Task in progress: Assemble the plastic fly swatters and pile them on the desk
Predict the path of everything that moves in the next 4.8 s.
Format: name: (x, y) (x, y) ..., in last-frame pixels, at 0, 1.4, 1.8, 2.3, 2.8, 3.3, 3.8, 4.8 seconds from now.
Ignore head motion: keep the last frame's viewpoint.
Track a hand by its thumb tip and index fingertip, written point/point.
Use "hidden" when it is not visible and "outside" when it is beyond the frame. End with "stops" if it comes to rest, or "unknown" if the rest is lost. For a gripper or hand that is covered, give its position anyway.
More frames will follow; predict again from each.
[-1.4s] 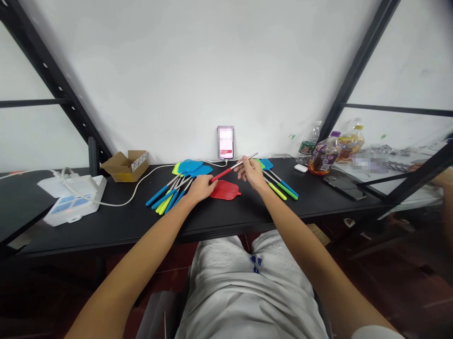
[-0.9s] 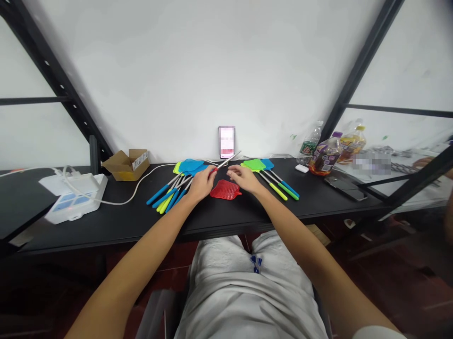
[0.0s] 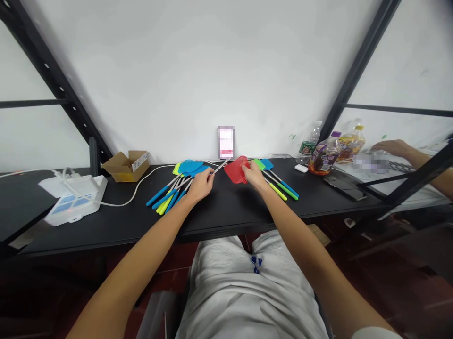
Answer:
red fly swatter head: (238, 170) (253, 150) (252, 152) (248, 153) (244, 138) (193, 119) (191, 144) (196, 167)
red swatter handle with metal rod: (212, 174) (214, 176) (215, 176) (214, 177) (214, 172) (189, 165) (185, 173) (167, 191)
left hand: (214, 175)/(216, 175) (216, 178)/(219, 177) (215, 177)/(218, 179) (214, 178)/(218, 179) (215, 174)/(216, 175) (192, 161)/(192, 164) (188, 170)/(187, 168) (182, 180)/(177, 174)
right hand: (243, 167)/(244, 166) (253, 155)/(255, 154) (252, 156)/(252, 155) (247, 157)/(247, 158) (245, 155)/(244, 161) (252, 176)/(257, 172) (255, 180)/(256, 175) (253, 176)/(255, 172)

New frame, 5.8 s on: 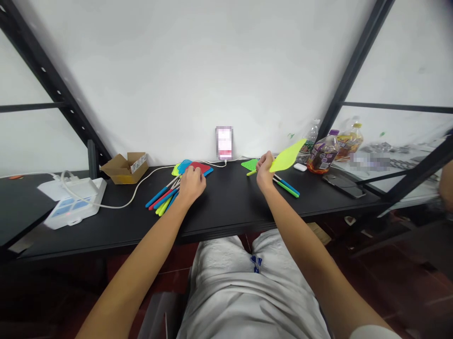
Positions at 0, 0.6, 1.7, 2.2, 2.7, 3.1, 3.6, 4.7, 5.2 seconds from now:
yellow-green fly swatter head: (287, 156) (280, 158) (286, 158) (288, 158) (287, 155) (287, 154) (285, 151) (279, 154) (280, 156)
yellow-green swatter handle grip: (252, 173) (233, 184) (232, 185) (231, 184) (231, 185) (231, 186) (231, 186) (227, 189) (225, 186)
metal swatter rod: (263, 170) (253, 173) (254, 173) (255, 174) (255, 172) (254, 172) (254, 171) (248, 174) (247, 173)
left hand: (202, 175)/(201, 175) (226, 192)/(225, 190) (224, 191)/(222, 192) (222, 189)/(221, 190) (223, 189)/(222, 191) (222, 190)/(222, 191) (222, 190)/(221, 190) (228, 191)/(229, 189) (226, 187)/(226, 188)
right hand: (271, 151)/(266, 161) (252, 162)/(256, 165) (257, 159)/(263, 163) (258, 160)/(263, 163) (257, 158)/(263, 162) (256, 157)/(262, 162) (255, 156)/(261, 162) (249, 159)/(254, 164) (249, 157)/(254, 163)

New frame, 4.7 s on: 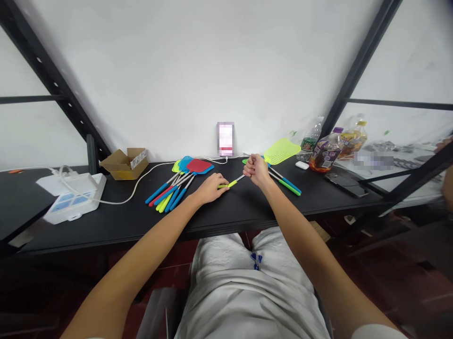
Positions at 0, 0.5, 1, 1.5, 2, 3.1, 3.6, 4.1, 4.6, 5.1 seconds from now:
yellow-green fly swatter head: (281, 151) (283, 153) (285, 155) (288, 156) (294, 157) (290, 148) (288, 145) (286, 145) stops
right hand: (250, 156)/(256, 161) (251, 154)/(256, 160) (256, 154)/(259, 160) (261, 155)/(263, 160) (267, 154)/(267, 160) (262, 150)/(264, 159) (260, 150)/(262, 158) (256, 151)/(260, 159) stops

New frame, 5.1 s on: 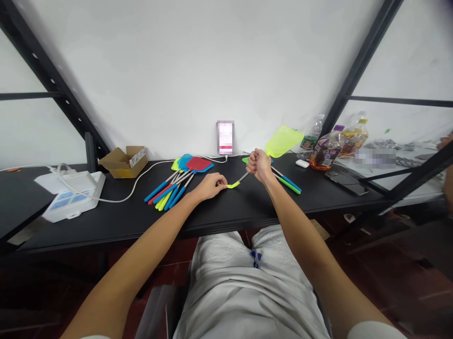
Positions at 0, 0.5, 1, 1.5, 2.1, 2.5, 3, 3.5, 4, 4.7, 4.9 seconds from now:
yellow-green fly swatter head: (284, 141) (287, 147) (292, 151) (290, 153) (285, 151) (253, 144) (223, 168) (219, 170) (219, 170) (216, 169) (215, 169)
yellow-green swatter handle grip: (229, 186) (226, 183) (220, 178) (220, 178) (218, 173) (213, 171) (203, 168) stops
metal swatter rod: (252, 169) (250, 168) (253, 167) (251, 167) (248, 168) (255, 183) (253, 185) (251, 185) stops
left hand: (227, 186)/(226, 187) (229, 186)/(228, 186) (223, 180)/(220, 183) (221, 180)/(218, 184) (219, 175)/(220, 177) (217, 174)/(215, 174) (207, 164)/(207, 168) stops
right hand: (253, 149)/(257, 157) (258, 148)/(261, 158) (265, 147)/(264, 158) (266, 148)/(264, 158) (261, 147)/(254, 157) (243, 155)/(243, 164) (233, 176)/(235, 179) (233, 181)/(231, 182) (231, 181)/(235, 181) (231, 178)/(239, 181) (231, 174)/(241, 180)

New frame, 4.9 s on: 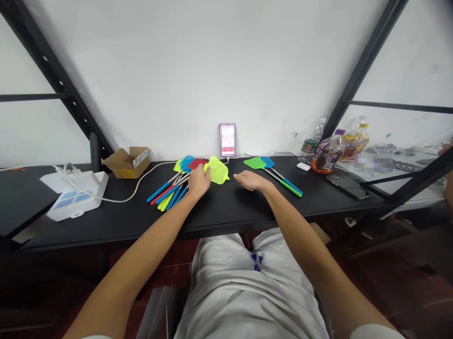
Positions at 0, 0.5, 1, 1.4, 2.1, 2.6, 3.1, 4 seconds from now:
yellow-green fly swatter head: (217, 170) (219, 173) (220, 172) (220, 170) (228, 175) (227, 179) (223, 172) (218, 166)
metal swatter rod: (253, 185) (256, 179) (258, 180) hidden hidden (262, 182) (261, 181) (251, 178)
left hand: (208, 167)/(207, 172) (210, 169)/(208, 175) (212, 170)/(210, 175) (214, 169)/(212, 172) (219, 174)/(215, 173) (218, 176)/(213, 177) (215, 174)/(212, 173) (209, 168)/(209, 170)
right hand: (233, 176)/(243, 182) (239, 169)/(245, 177) (243, 177)/(243, 178) (244, 178)/(243, 176) (237, 172)/(237, 174) (237, 172)/(240, 175) (249, 179)/(249, 178) (240, 172)/(238, 173)

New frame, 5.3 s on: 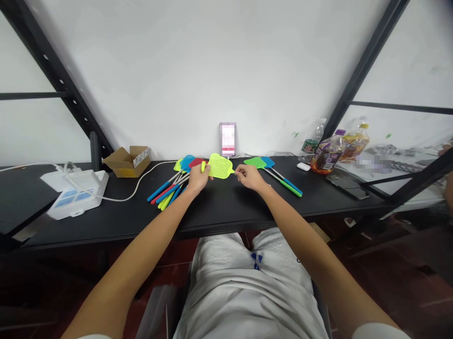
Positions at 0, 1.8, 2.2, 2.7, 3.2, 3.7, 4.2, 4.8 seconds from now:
yellow-green fly swatter head: (220, 167) (286, 149) (283, 148) (268, 151) (260, 155) (191, 122) (195, 149) (194, 162)
yellow-green swatter handle grip: (202, 169) (221, 178) (219, 178) (220, 178) (219, 179) (185, 169) (163, 187) (154, 192)
metal swatter rod: (251, 179) (247, 164) (244, 165) (240, 166) (235, 169) (188, 150) (180, 165) (180, 172)
left hand: (211, 166)/(212, 169) (225, 180)/(224, 180) (224, 178)/(223, 180) (225, 179)/(225, 179) (226, 176)/(225, 176) (188, 160)/(187, 160) (182, 172)/(175, 167) (180, 178)/(170, 174)
right hand: (237, 174)/(235, 177) (266, 146)/(254, 159) (264, 147)/(253, 160) (245, 152)/(242, 165) (231, 164)/(232, 174) (257, 171)/(266, 166) (259, 174)/(267, 168) (260, 173)/(262, 168)

